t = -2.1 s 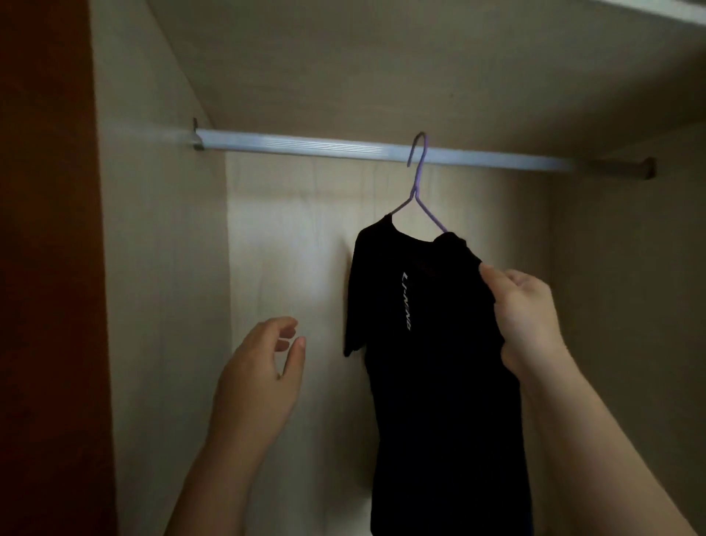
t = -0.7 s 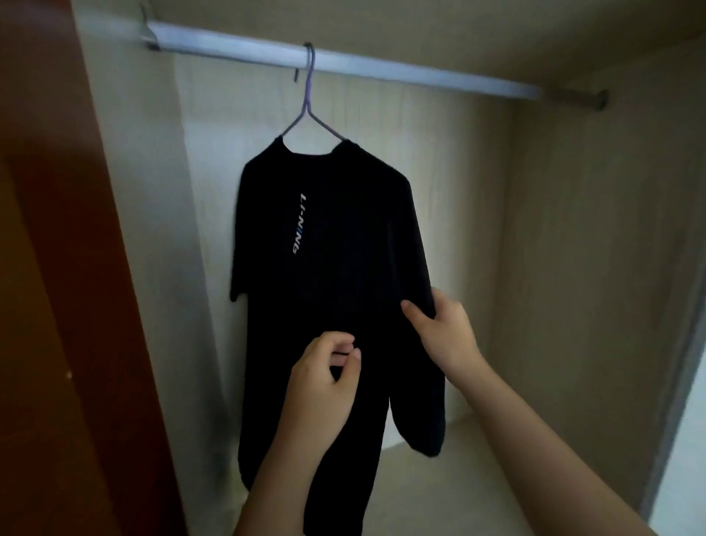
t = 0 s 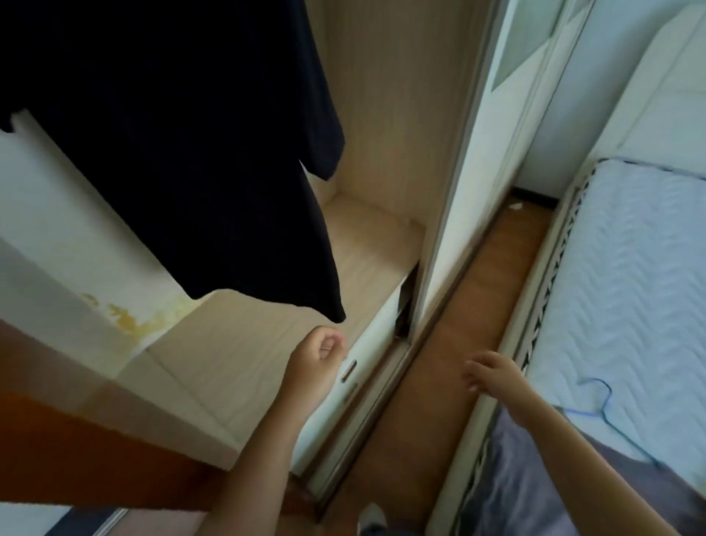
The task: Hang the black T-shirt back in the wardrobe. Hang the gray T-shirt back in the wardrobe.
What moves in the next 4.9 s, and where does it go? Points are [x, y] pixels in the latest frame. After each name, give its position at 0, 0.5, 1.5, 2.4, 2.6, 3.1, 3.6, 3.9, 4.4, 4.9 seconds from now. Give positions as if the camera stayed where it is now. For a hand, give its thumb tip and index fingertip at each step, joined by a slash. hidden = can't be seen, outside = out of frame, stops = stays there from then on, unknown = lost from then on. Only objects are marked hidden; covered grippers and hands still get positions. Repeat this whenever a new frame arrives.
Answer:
gray T-shirt on blue hanger: [541, 497] [541, 497] [541, 497] [541, 497] [541, 497] [541, 497] [663, 521] outside outside hidden
left hand: [343, 338]/[349, 335] [348, 447]/[355, 446] outside [514, 449]/[505, 440] [521, 415]/[511, 397] [506, 410]/[496, 408] [517, 409]/[529, 416] [528, 424]/[541, 434] [556, 429]/[570, 442] outside
right hand: [466, 365]/[462, 364] outside outside outside [684, 505]/[689, 504] [695, 506]/[701, 508] [702, 535]/outside outside outside outside

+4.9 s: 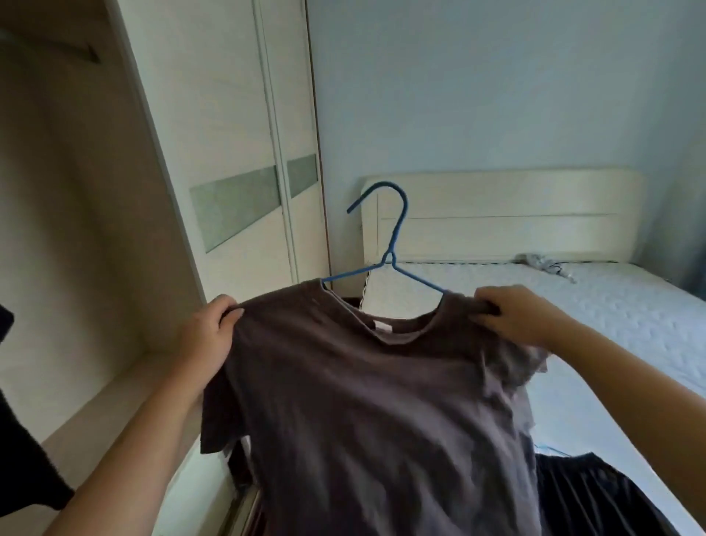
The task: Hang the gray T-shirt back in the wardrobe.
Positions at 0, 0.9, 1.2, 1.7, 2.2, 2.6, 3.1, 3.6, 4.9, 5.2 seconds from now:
black T-shirt on purple hanger: [17, 453] [17, 453] [17, 453] [17, 453] [17, 453] [17, 453] [17, 453] [17, 453] outside outside
gray T-shirt on blue hanger: [386, 431] [292, 396] [233, 412] [158, 401] [57, 368] [26, 297] outside outside outside [75, 442]
left hand: [239, 307]/[241, 312] [113, 300]/[114, 303] [48, 330]/[46, 341] outside outside outside outside outside outside outside
right hand: [476, 307]/[487, 310] [394, 249]/[428, 266] [334, 264]/[351, 277] [206, 262]/[212, 278] [91, 250]/[86, 266] [49, 197]/[37, 212] outside outside [30, 293]/[41, 291] [122, 342]/[116, 343]

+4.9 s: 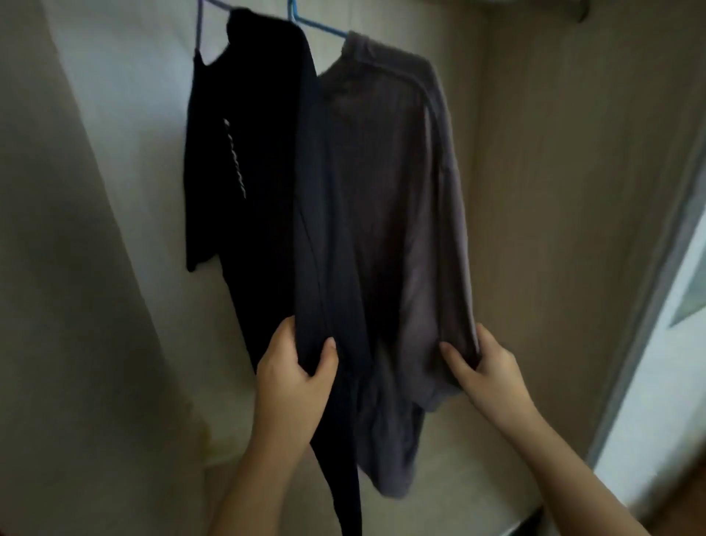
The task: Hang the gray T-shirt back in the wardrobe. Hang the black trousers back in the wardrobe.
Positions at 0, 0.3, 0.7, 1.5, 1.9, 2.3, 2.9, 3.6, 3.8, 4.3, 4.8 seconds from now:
black T-shirt on purple hanger: [270, 232] [281, 230] outside stops
gray T-shirt on blue hanger: [397, 254] outside stops
left hand: [333, 336]/[333, 326] [343, 427]/[344, 418] outside outside unknown
right hand: [440, 345]/[449, 344] [514, 476]/[515, 490] outside unknown

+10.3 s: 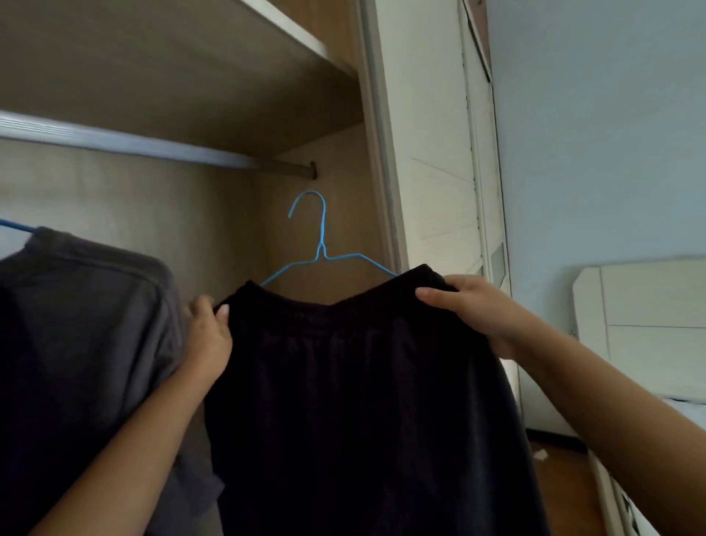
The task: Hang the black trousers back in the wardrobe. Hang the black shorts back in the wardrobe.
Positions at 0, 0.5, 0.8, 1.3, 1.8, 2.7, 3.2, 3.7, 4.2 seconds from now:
gray T-shirt on blue hanger: [99, 365] [99, 365] [99, 365] [99, 365] [99, 365] [15, 438] [64, 469] outside outside
black trousers on blue hanger: [364, 425] [308, 366] [227, 363] [131, 385] [148, 398] [183, 420] [212, 425] [212, 471] [212, 471]
left hand: [218, 307]/[204, 311] [196, 270]/[197, 228] [81, 264]/[74, 213] outside outside [36, 491]/outside outside outside outside
right hand: [414, 293]/[410, 303] [307, 218]/[301, 237] [200, 195]/[201, 216] [103, 208]/[104, 233] [131, 230]/[140, 254] [207, 393]/[205, 370] outside outside unknown

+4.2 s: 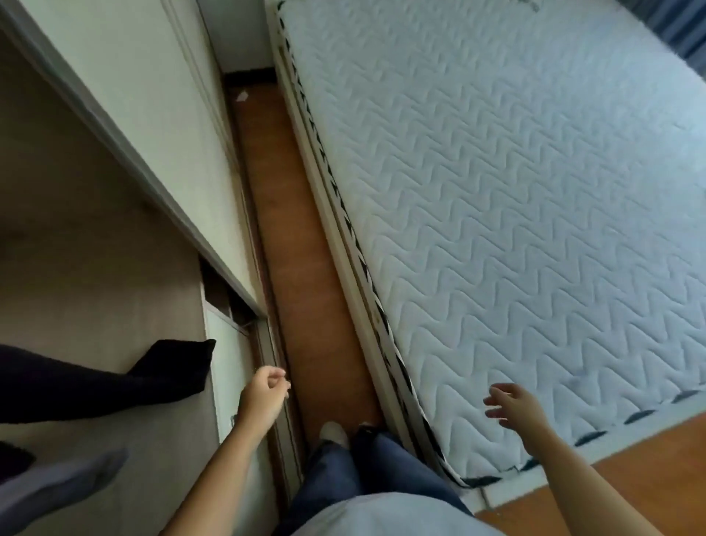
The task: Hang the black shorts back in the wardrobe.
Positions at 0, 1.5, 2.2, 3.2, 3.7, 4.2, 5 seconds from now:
left hand: [281, 381]/[286, 376] outside outside outside outside outside outside
right hand: [493, 392]/[489, 393] outside outside outside outside outside outside

